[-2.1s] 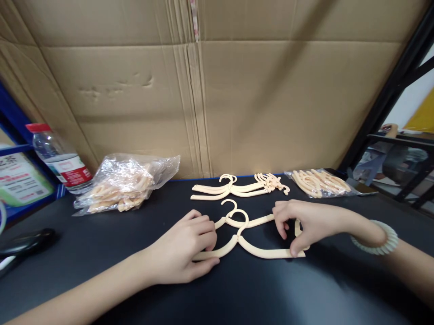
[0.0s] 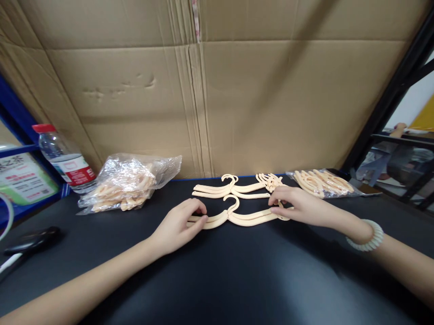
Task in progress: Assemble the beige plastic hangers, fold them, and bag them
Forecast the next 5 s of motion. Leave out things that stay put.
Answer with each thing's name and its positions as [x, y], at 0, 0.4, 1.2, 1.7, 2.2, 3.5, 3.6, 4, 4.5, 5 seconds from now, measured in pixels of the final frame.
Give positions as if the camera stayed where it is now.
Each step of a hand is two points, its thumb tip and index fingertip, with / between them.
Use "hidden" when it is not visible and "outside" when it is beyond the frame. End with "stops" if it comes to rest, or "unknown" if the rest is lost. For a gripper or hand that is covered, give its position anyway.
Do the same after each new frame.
left hand: [206, 216]/[205, 218] [190, 197]/[194, 198] [193, 201]/[198, 196] [193, 201]/[196, 199] [194, 202]/[200, 202] [194, 202]/[196, 201] [195, 202]/[196, 201] [194, 201]/[195, 200] [194, 203]/[191, 203] [192, 200]/[185, 204]
right hand: [272, 209]/[274, 210] [282, 183]/[280, 186] [283, 186]/[278, 186] [282, 185]/[278, 185] [281, 187]/[277, 188] [280, 187]/[272, 186] [280, 187]/[272, 186] [284, 178]/[279, 179] [293, 167]/[292, 168] [290, 169]/[289, 169]

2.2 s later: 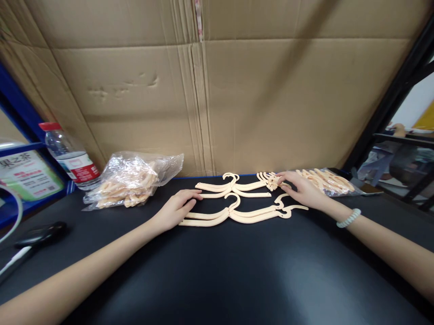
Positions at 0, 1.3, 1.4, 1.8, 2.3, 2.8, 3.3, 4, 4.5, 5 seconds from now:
beige plastic hanger: [230, 190] [229, 189] [228, 189] [227, 188] [229, 189] [229, 188] [227, 179] [231, 182] stops
left hand: [196, 200]/[202, 200] [196, 199]/[198, 198] [197, 199]/[197, 198] [196, 198]/[197, 198] [196, 200]/[193, 200] [194, 197]/[187, 201] stops
right hand: [282, 185]/[278, 186] [280, 186]/[272, 184] [281, 185]/[273, 184] [284, 176]/[279, 177] [293, 166]/[292, 167] [290, 167]/[290, 168] [281, 178]/[280, 175] [279, 180]/[282, 186] [275, 185]/[278, 190] [275, 188]/[280, 189]

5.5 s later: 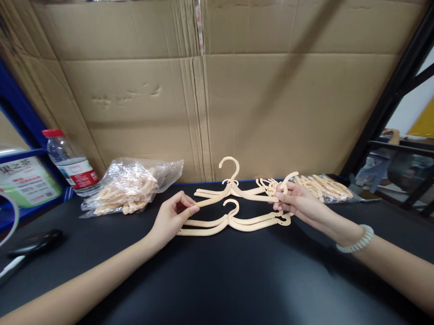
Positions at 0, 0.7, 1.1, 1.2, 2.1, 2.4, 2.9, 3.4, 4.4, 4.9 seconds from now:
beige plastic hanger: [231, 187] [232, 202] [234, 229] [234, 230] [231, 215] stops
beige hanger end piece: [285, 183] [296, 183] [291, 222] [291, 222] [288, 214] [287, 214] [288, 214] [287, 213] [287, 214] [291, 214]
left hand: [199, 205]/[188, 212] [197, 222]/[188, 229] [196, 244]/[190, 243] [204, 244]/[196, 245] [207, 232]/[201, 235] [207, 226]/[209, 229] [205, 227]/[208, 225] [205, 228]/[206, 227] [206, 228]/[206, 227] [202, 212]/[201, 215]
right hand: [273, 193]/[279, 194] [290, 180]/[296, 189] [287, 186]/[287, 192] [283, 190]/[284, 195] [278, 222]/[278, 212] [276, 224]/[270, 213] [276, 223]/[272, 214] [276, 223]/[272, 214] [273, 222]/[272, 212] [278, 197]/[280, 204]

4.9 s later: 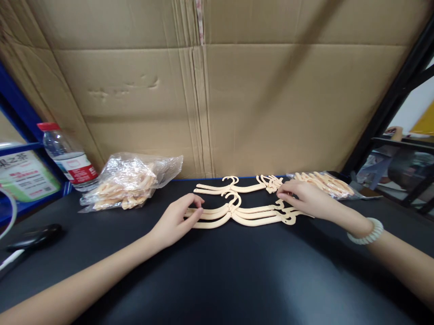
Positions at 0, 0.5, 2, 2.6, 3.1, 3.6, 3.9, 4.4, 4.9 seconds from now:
beige plastic hanger: [231, 188] [231, 188] [227, 188] [228, 177] [226, 171] [231, 180] stops
beige hanger end piece: hidden hidden hidden hidden [287, 172] [289, 194] [286, 199] [289, 186] [291, 186]
left hand: [202, 208]/[200, 211] [193, 195]/[198, 189] [195, 196]/[195, 196] [196, 193]/[189, 193] [194, 193]/[186, 195] [195, 195]/[185, 198] stops
right hand: [279, 194]/[280, 200] [282, 187]/[280, 191] [283, 186]/[281, 190] [282, 189]/[277, 188] [292, 172]/[290, 174] [282, 175]/[285, 174] [278, 182]/[276, 182] [280, 185]/[274, 175] [278, 186]/[278, 183]

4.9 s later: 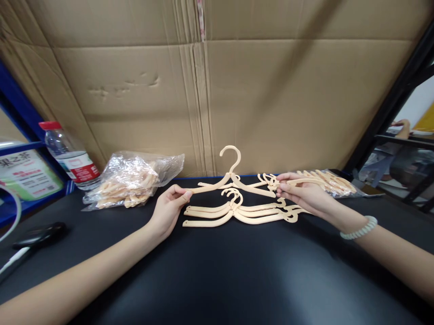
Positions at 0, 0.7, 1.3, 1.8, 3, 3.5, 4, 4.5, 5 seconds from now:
beige plastic hanger: [230, 176] [230, 178] [234, 181] [235, 182] [237, 214] [233, 227] [230, 217] [231, 213] [231, 212]
beige hanger end piece: [293, 183] [283, 183] [282, 187] [282, 190] [305, 194] [306, 244] [290, 221] [286, 210] [284, 213]
left hand: [196, 194]/[185, 197] [195, 194]/[183, 197] [197, 195]/[185, 198] [197, 196]/[185, 198] [199, 226]/[193, 230] [206, 239]/[199, 246] [207, 226]/[201, 233] [205, 219]/[202, 226] [205, 221]/[206, 219]
right hand: [279, 184]/[280, 181] [278, 188]/[279, 191] [277, 196]/[282, 197] [277, 197]/[284, 198] [298, 179]/[302, 190] [292, 241]/[293, 226] [279, 231]/[285, 228] [279, 216]/[284, 215] [269, 219]/[266, 209]

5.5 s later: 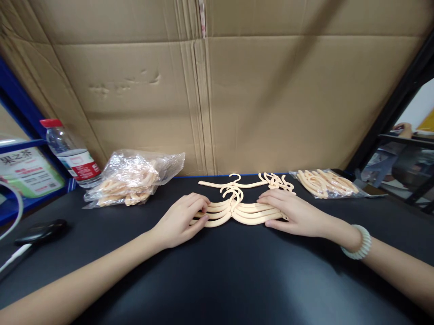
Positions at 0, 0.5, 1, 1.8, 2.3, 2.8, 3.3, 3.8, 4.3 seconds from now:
beige plastic hanger: [233, 183] [233, 183] [233, 183] [233, 183] [234, 155] [241, 196] [234, 187] stops
beige hanger end piece: hidden hidden hidden [292, 179] [300, 170] [291, 167] [289, 170] [296, 176] [288, 179]
left hand: [206, 215]/[206, 216] [205, 213]/[207, 214] [205, 212]/[207, 214] [204, 186]/[208, 181] [198, 170]/[198, 172] [203, 208]/[198, 214] [198, 201]/[189, 206] stops
right hand: [266, 223]/[257, 206] [273, 201]/[265, 194] [295, 186]/[286, 185] [298, 184]/[294, 187] [300, 167]/[303, 170] [298, 165]/[299, 168] [281, 188]/[283, 177] [284, 190]/[285, 190] [282, 194]/[285, 195]

